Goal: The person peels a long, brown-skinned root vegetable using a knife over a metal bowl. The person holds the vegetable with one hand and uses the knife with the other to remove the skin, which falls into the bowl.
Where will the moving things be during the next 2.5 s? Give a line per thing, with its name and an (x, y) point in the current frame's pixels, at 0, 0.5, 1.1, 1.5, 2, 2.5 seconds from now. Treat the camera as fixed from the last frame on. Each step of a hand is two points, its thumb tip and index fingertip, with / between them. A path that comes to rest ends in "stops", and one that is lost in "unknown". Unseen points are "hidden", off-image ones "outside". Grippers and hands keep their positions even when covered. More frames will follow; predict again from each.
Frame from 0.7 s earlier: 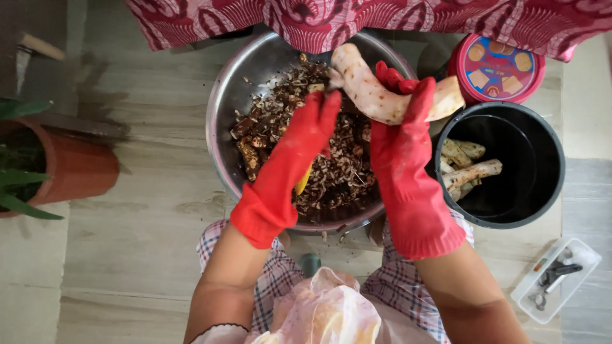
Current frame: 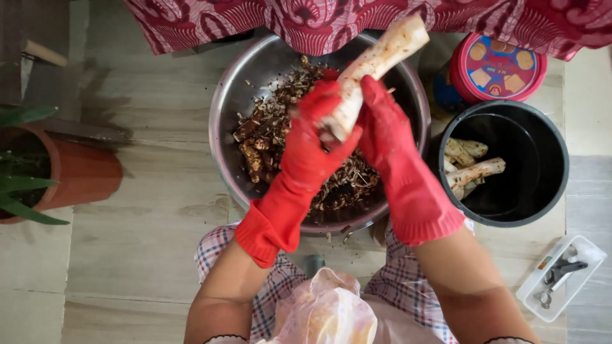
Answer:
long peeled white root vegetable: (371, 67) (370, 63) (377, 63) (374, 79) (382, 78) (365, 108)
yellow-handled knife: (302, 134) (290, 107) (350, 139) (346, 100) (358, 120) (339, 105)
left hand: (355, 129)/(338, 95) (309, 108)/(298, 69) (358, 152)/(353, 93) (356, 112)/(347, 67) (370, 122)/(360, 85) (352, 110)/(349, 69)
right hand: (366, 80)/(348, 69) (391, 64)/(346, 64) (395, 60)/(362, 41) (390, 71)/(358, 59) (401, 74)/(382, 62) (373, 94)/(350, 111)

